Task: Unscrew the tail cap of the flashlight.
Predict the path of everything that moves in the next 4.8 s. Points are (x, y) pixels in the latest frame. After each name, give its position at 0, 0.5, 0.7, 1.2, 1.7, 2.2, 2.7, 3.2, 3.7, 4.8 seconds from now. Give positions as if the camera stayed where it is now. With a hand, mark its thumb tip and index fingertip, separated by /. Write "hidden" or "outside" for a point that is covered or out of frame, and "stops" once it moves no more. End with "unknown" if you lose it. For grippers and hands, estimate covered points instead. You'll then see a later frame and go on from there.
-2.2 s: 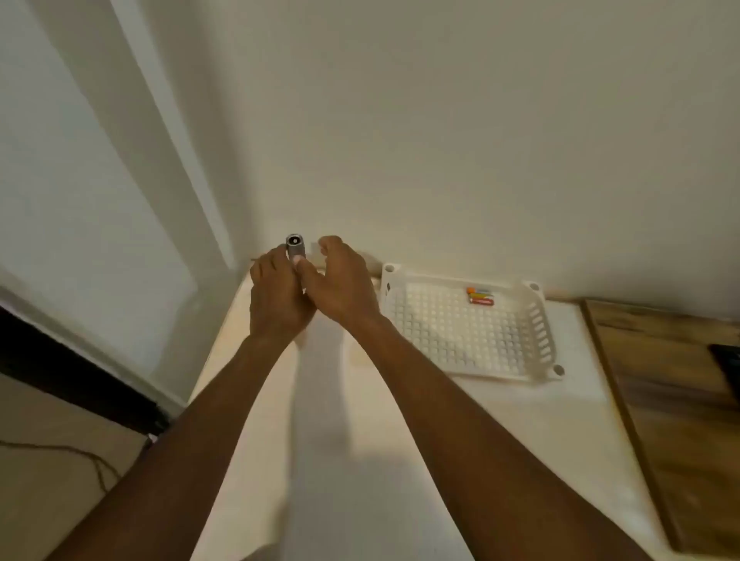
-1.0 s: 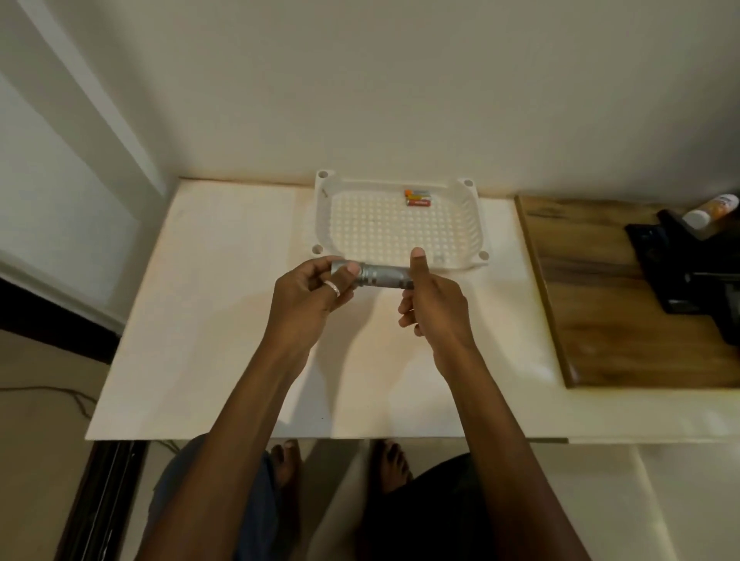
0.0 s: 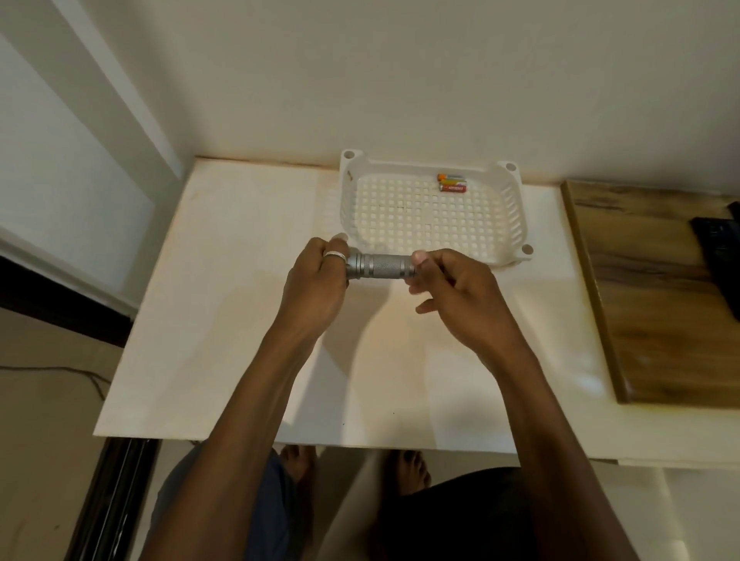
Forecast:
silver flashlight body: (370, 266) (375, 264) (372, 262) (373, 261) (379, 255) (372, 256) (372, 259) (372, 258) (371, 259) (358, 248)
flashlight tail cap: (414, 267) (424, 268) (422, 265) (425, 263) (430, 257) (422, 260) (423, 266) (423, 267) (423, 267) (433, 301)
left hand: (337, 237)/(351, 256) (340, 232)/(345, 253) (340, 232)/(345, 253) (340, 232)/(346, 254) (347, 223)/(353, 248) (339, 227)/(348, 245) (338, 230)/(350, 246) (339, 231)/(351, 244) (338, 232)/(350, 247) (323, 225)/(330, 248)
right hand: (419, 250)/(409, 273) (424, 248)/(412, 271) (418, 267)/(416, 262) (419, 267)/(421, 255) (426, 264)/(426, 247) (419, 262)/(420, 252) (421, 252)/(416, 261) (422, 251)/(414, 266) (423, 251)/(416, 261) (428, 313)/(422, 292)

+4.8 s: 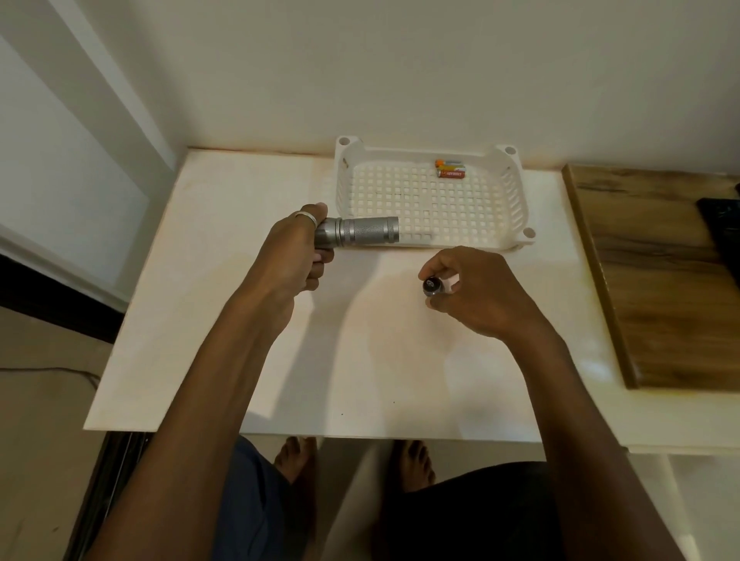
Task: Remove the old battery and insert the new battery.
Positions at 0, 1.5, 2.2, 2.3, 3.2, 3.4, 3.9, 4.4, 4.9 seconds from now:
silver flashlight body: (354, 231) (374, 243) (338, 252) (338, 256) stops
black battery holder: hidden (435, 240) (453, 214) (452, 214) (444, 219) (448, 232) (434, 227) (435, 227) (429, 225)
silver and orange battery: hidden hidden (449, 213) (448, 213) (450, 231) (451, 235) (440, 229) (441, 230) (435, 225)
left hand: (318, 209)/(325, 231) (369, 256)/(374, 228) (343, 275)/(341, 262) (346, 280)/(339, 266) (429, 207)/(427, 196) (438, 222)/(462, 246) (429, 227)/(452, 237) (427, 230)/(446, 238) (423, 225)/(442, 234)
right hand: (428, 300)/(422, 278) (416, 246)/(418, 231) (460, 207)/(457, 204) (460, 208)/(457, 205) (460, 206)/(454, 195) (460, 207)/(471, 202) (419, 256)/(449, 212) (424, 256)/(455, 216) (422, 246)/(454, 201)

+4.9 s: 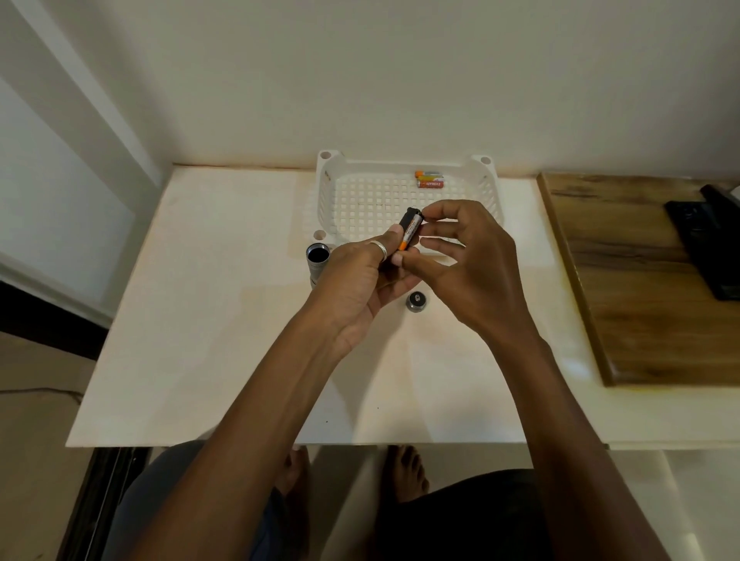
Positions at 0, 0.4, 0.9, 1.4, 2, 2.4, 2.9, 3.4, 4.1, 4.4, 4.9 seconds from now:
black battery holder: (405, 232) (408, 234) (400, 237) (402, 244) (397, 244) (406, 244) (407, 246) (407, 246) (398, 251) (398, 252) (406, 246)
silver and orange battery: (409, 232) (411, 235) (402, 237) (451, 255) (428, 300) stops
black and copper battery: hidden hidden hidden hidden hidden (411, 241) (412, 247) (419, 241) (449, 298) (444, 300) (435, 300)
left hand: (400, 233)/(417, 241) (396, 235)/(412, 247) (395, 232)/(413, 242) (394, 241)/(409, 254) (380, 241)/(408, 253) (392, 245)/(419, 251) (398, 246)/(413, 247) (400, 245)/(418, 251) (383, 246)/(406, 257) (383, 244)/(407, 258) (389, 242)/(421, 252)
right hand: (399, 254)/(428, 210) (405, 253)/(425, 208) (404, 255)/(404, 229) (456, 228)/(456, 248) (453, 229)/(446, 255) (401, 268)/(419, 220) (399, 271)/(422, 234) (421, 236)/(438, 225) (443, 288)/(449, 279) (445, 281)/(451, 276) (400, 270)/(420, 225)

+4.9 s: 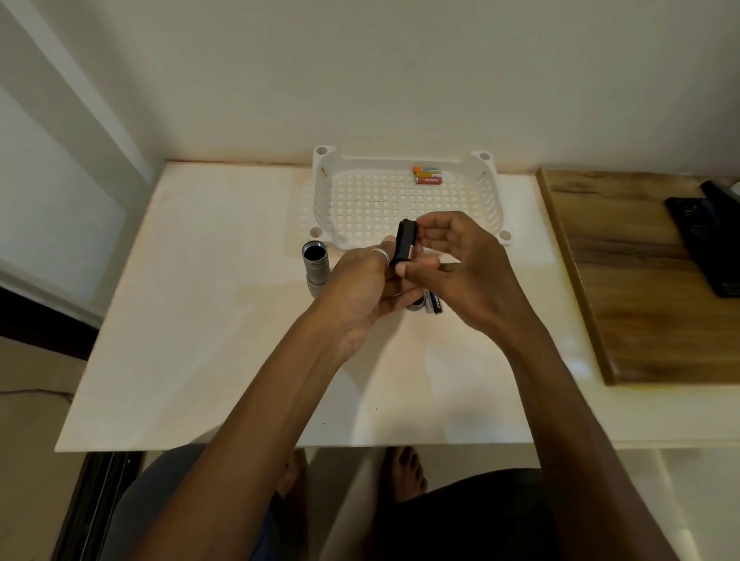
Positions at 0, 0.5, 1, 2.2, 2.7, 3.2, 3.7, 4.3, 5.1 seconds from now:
black and copper battery: hidden (405, 242) (410, 250) (456, 292) (441, 293) stops
red battery: (428, 180) (428, 180) (428, 180) (428, 180) (428, 180) (428, 180) (426, 188) (448, 215) (420, 222)
left hand: (387, 240)/(419, 250) (393, 233)/(413, 243) (394, 239)/(416, 253) (385, 237)/(411, 250) (383, 235)/(409, 248) (373, 232)/(402, 237) (375, 230)/(404, 237) (383, 235)/(411, 242) (392, 233)/(414, 236)
right hand: (399, 269)/(418, 222) (410, 251)/(418, 213) (404, 268)/(417, 218) (446, 269)/(454, 289) (469, 236)/(469, 266) (443, 178)/(428, 166) (440, 193)/(434, 187) (463, 214)/(461, 204) (428, 227)/(430, 225)

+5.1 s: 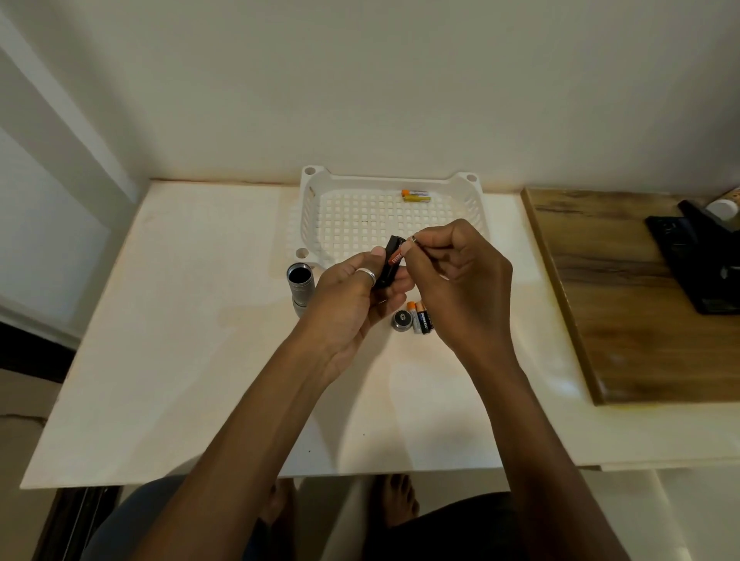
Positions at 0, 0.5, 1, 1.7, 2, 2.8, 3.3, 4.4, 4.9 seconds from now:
black battery holder: (390, 261) (377, 252) (388, 255) (391, 254) (393, 252) (388, 259) (392, 259) (400, 262) (401, 257)
red battery: (400, 252) (377, 257) (390, 254) (391, 253) (390, 243) hidden hidden hidden hidden
yellow battery: (416, 199) (416, 199) (416, 199) (416, 199) (416, 199) (429, 227) (438, 248) (403, 259) (396, 255)
left hand: (378, 253)/(401, 257) (365, 247)/(391, 249) (376, 250)/(400, 257) (377, 246)/(406, 254) (383, 250)/(404, 255) (374, 253)/(401, 260) (379, 252)/(405, 261) (389, 256)/(415, 264) (386, 247)/(412, 258)
right hand: (414, 248)/(415, 247) (390, 268)/(393, 265) (385, 277)/(401, 262) (375, 283)/(395, 228) (384, 271)/(402, 222) (427, 208)/(416, 205) (451, 240)/(457, 230) (383, 287)/(394, 244) (387, 284)/(402, 226)

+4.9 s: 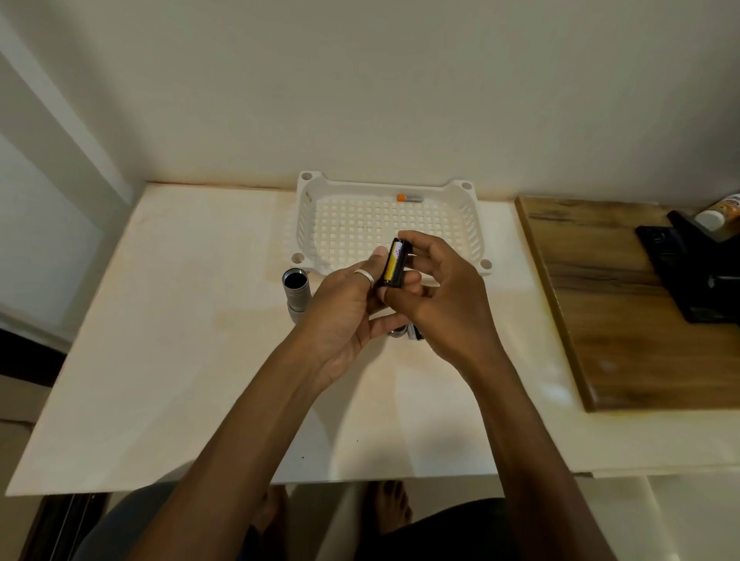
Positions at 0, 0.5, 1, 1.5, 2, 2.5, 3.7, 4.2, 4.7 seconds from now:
silver flashlight body: (298, 295) (298, 295) (298, 295) (298, 295) (298, 295) (298, 295) hidden (299, 296) (339, 262)
black battery holder: (397, 264) (383, 266) (383, 265) (383, 261) (390, 269) (379, 271) (422, 252) (422, 255) (420, 245)
silver and orange battery: (409, 198) (409, 198) (404, 197) (417, 198) (401, 262) (383, 267) hidden (427, 255) hidden
left hand: (382, 253)/(408, 264) (371, 259)/(399, 268) (367, 259)/(398, 268) (367, 258)/(400, 266) (378, 270)/(408, 270) (370, 264)/(397, 271) (359, 252)/(342, 238) (314, 296)/(296, 273) (368, 272)/(358, 246)
right hand: (382, 290)/(397, 233) (434, 236)/(432, 222) (425, 214)/(412, 200) (429, 206)/(421, 191) (410, 257)/(413, 249) (372, 299)/(389, 248) (411, 260)/(433, 224) (418, 254)/(436, 232) (427, 247)/(426, 247)

